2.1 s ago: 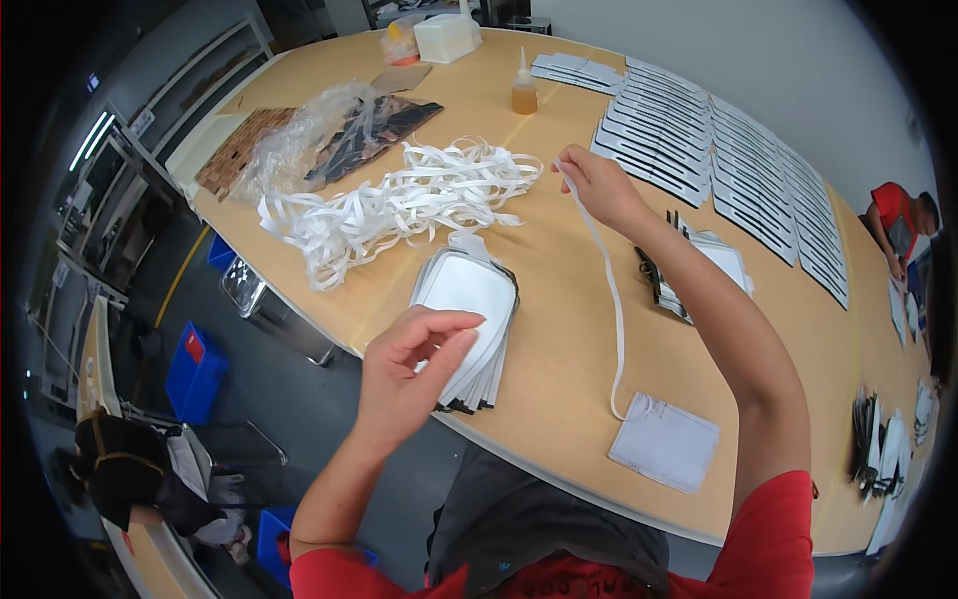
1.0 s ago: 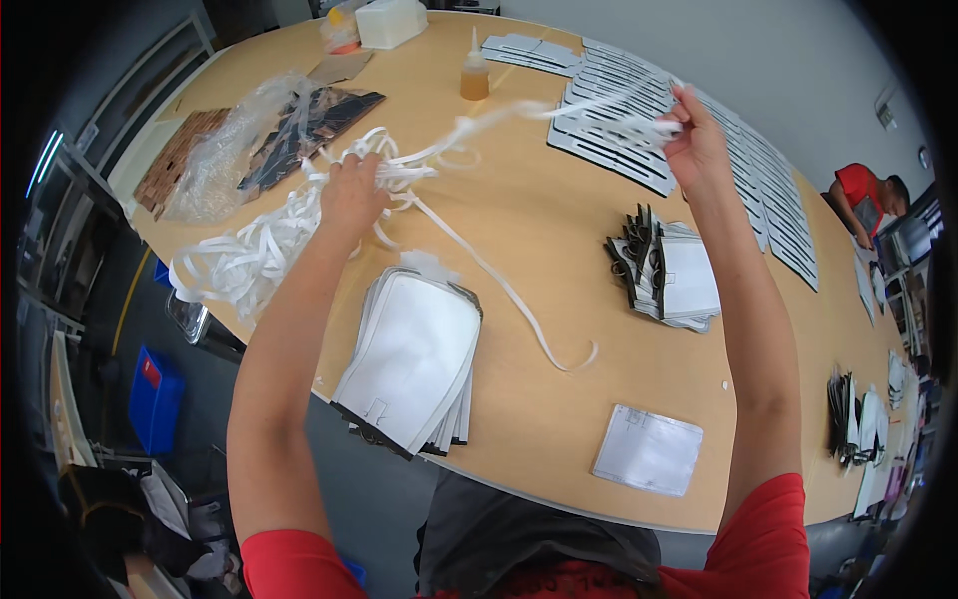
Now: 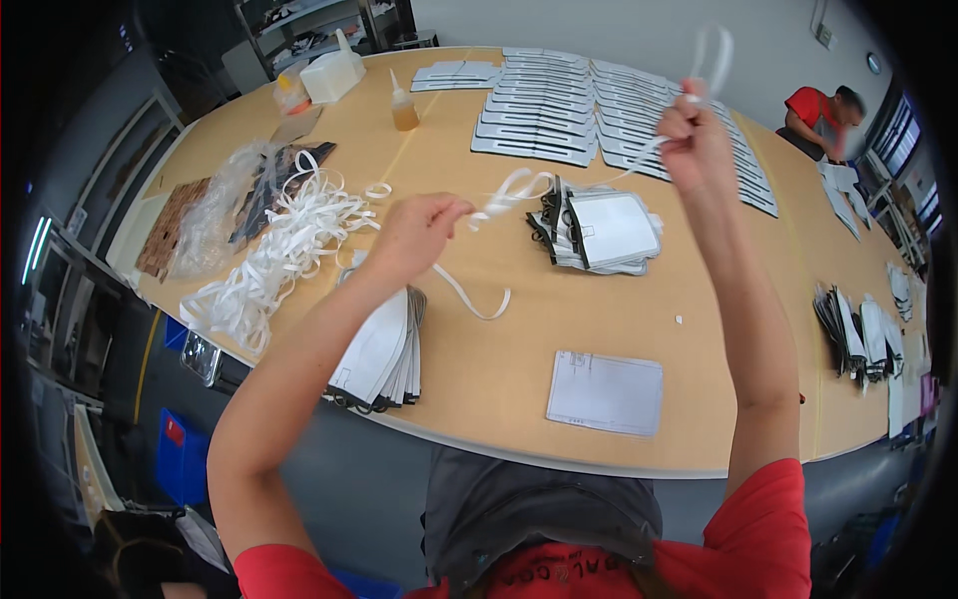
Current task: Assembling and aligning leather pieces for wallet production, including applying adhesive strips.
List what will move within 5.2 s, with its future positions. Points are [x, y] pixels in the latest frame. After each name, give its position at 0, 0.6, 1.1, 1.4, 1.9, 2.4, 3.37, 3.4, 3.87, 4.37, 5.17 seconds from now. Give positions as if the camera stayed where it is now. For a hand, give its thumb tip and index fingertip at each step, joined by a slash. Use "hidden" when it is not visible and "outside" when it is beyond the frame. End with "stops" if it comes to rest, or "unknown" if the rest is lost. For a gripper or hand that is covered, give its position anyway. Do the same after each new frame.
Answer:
white adhesive strip: [693, 99] [788, 256] [872, 454] [814, 418] [760, 389] [733, 390] [533, 394] [523, 376] [512, 408] [502, 438] [577, 427]
short curled white strip: [509, 192] [471, 245] stops
small coiled white scrap: hidden [435, 208] [435, 208] [396, 211] [314, 222] [216, 243] hidden hidden hidden hidden hidden
left hand: [465, 207]/[465, 214] [484, 224]/[455, 209] [549, 291]/[511, 263] [470, 239]/[469, 210] [414, 208]/[416, 207] [204, 248]/[208, 229] [329, 411]/[328, 409] [329, 409]/[328, 408] [322, 388]/[324, 384] [352, 441]/[356, 438] [552, 467]/[551, 444]
right hand: [688, 87]/[684, 83] [788, 224]/[779, 231] [865, 469]/[841, 525] [810, 393]/[794, 446] [749, 351]/[743, 378] [714, 358]/[709, 388] [514, 369]/[514, 398] [509, 365]/[508, 394] [416, 343]/[426, 358] [498, 339]/[503, 355] [606, 435]/[596, 441]

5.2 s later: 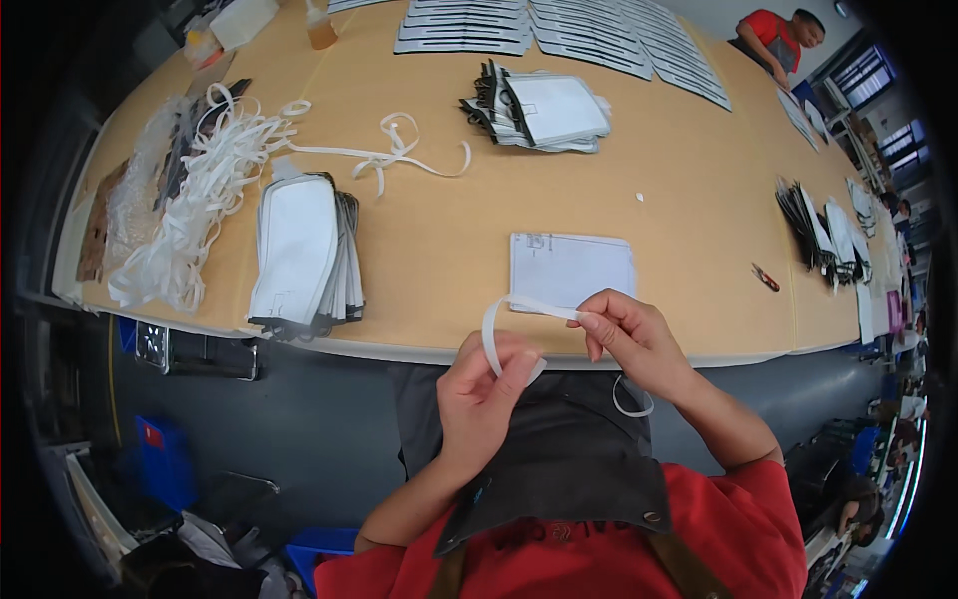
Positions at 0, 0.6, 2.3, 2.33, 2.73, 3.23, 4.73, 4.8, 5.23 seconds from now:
white adhesive strip: [551, 310] [645, 258] [622, 212] [621, 212] [622, 212] [622, 212] [624, 212] [625, 213] [635, 213]
left hand: [532, 359]/[526, 333] [571, 263]/[574, 269] [517, 277]/[501, 231] stops
right hand: [585, 316]/[575, 326] [698, 262]/[702, 239] [535, 242]/[528, 236] [535, 243]/[528, 237] [534, 245]/[529, 240] [534, 246]/[528, 242] [547, 246]/[528, 242] [552, 246]/[532, 241] [561, 240]/[545, 239]

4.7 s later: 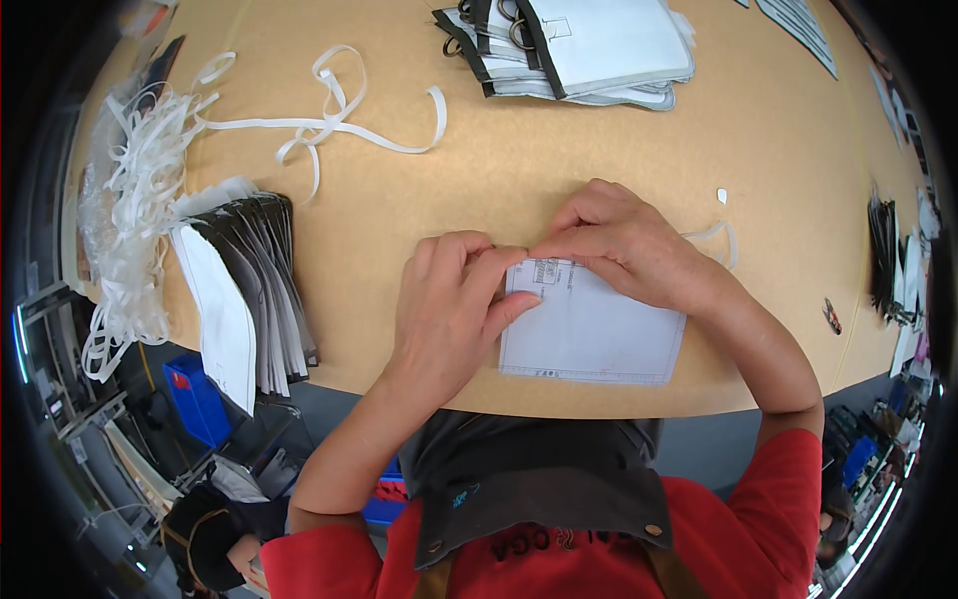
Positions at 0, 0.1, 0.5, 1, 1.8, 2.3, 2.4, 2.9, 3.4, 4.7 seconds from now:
white adhesive strip: [700, 234] [701, 234] [717, 239] [650, 264] [701, 276] [708, 280] [702, 284] [670, 269] stops
left hand: [524, 301]/[520, 252] [524, 302]/[520, 253] [525, 381]/[536, 247] [518, 369]/[538, 258] [512, 372]/[529, 258] [505, 371]/[524, 258] [504, 369]/[525, 257] [511, 370]/[528, 255] [512, 368]/[527, 258] [510, 375]/[562, 260]
right hand: [572, 257]/[542, 254] [580, 258]/[550, 253] [594, 255]/[570, 250] [683, 268]/[685, 264] [742, 293]/[747, 286] [782, 327]/[793, 302] [793, 344]/[812, 300] [686, 271]/[687, 262] [688, 270]/[690, 267] [684, 273]/[689, 270]

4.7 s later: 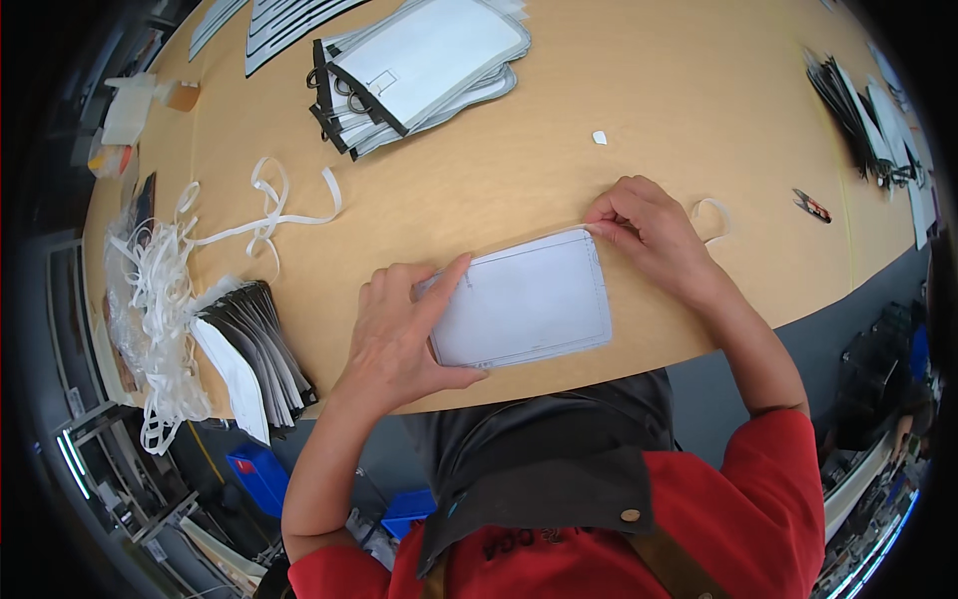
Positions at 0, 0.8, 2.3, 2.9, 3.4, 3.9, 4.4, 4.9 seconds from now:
white adhesive strip: [576, 226] [583, 226] [587, 271] [586, 276] [569, 247] [560, 251] hidden hidden
white rectangular template block: [519, 299] [519, 298] [499, 291] [497, 288] [496, 255] [498, 255] [520, 226] [517, 228]
left hand: [467, 372]/[464, 260] [470, 375]/[454, 269] [477, 372]/[418, 288] [480, 369]/[416, 291] [504, 321]/[419, 271] [508, 319]/[418, 267] [559, 279]/[439, 234] [543, 281]/[449, 236]
right hand: [599, 227]/[603, 223] [599, 228]/[601, 226] [600, 281]/[607, 278] [602, 288]/[608, 287] [563, 301]/[566, 294] [543, 314]/[546, 306] [548, 315]/[551, 310] [539, 361]/[529, 340]

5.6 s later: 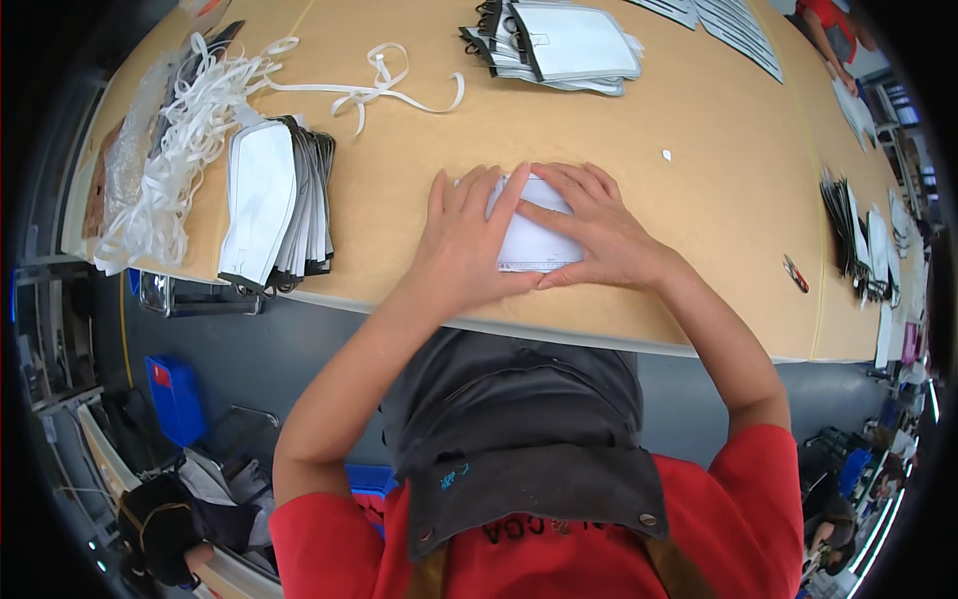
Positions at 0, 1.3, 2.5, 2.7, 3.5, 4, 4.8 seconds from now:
white rectangular template block: [542, 225] [530, 216] [534, 212] [535, 211] [534, 216] [534, 215] [550, 196]
left hand: [526, 270]/[520, 163] [472, 267]/[461, 266] [469, 264]/[456, 254] [468, 262]/[449, 250] [478, 263]/[476, 171] [467, 265]/[464, 176] [476, 285]/[400, 172]
right hand: [545, 285]/[520, 205] [543, 271]/[524, 195] [508, 266]/[494, 196] [509, 266]/[493, 195] [511, 267]/[492, 199] [516, 272]/[495, 199] [550, 258]/[549, 158]

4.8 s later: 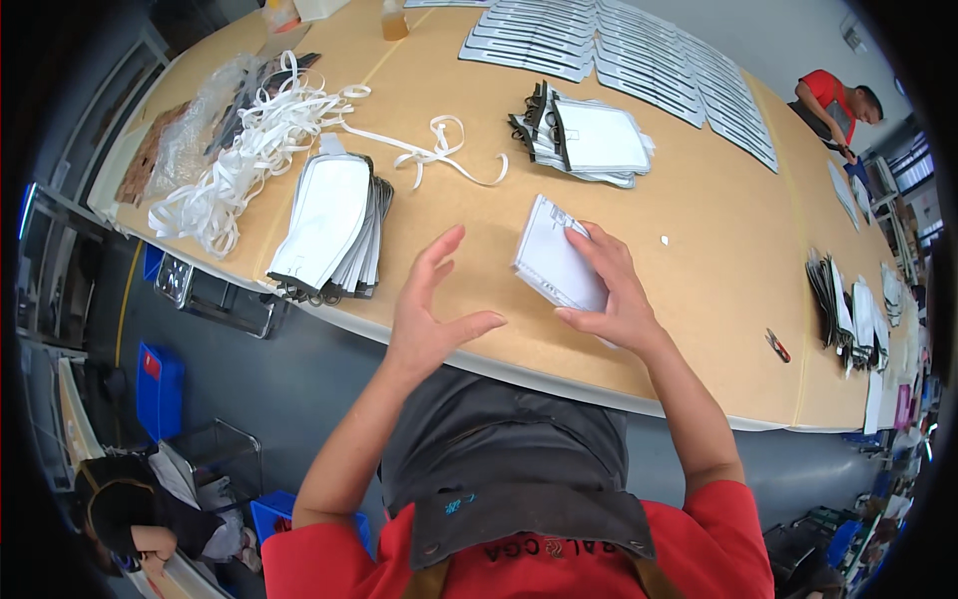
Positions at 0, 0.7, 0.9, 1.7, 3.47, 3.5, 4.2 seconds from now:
white rectangular template block: [566, 267] [572, 331] [569, 340] [586, 332] [681, 343] [676, 342] [575, 338]
white leather panel with black trim and ring: [323, 220] [323, 220] [323, 220] [323, 220] [574, 314] [574, 314] [530, 310]
left hand: [500, 327]/[452, 226] [578, 359]/[539, 233] [567, 366]/[539, 241] [597, 356]/[562, 238] [537, 300]/[536, 279] [536, 302]/[537, 282] [494, 294]/[531, 307]
right hand: [560, 318]/[569, 235] [561, 397]/[579, 294] [547, 407]/[574, 302] [557, 402]/[591, 303] [719, 385]/[664, 305] [709, 384]/[659, 305] [573, 391]/[586, 312]

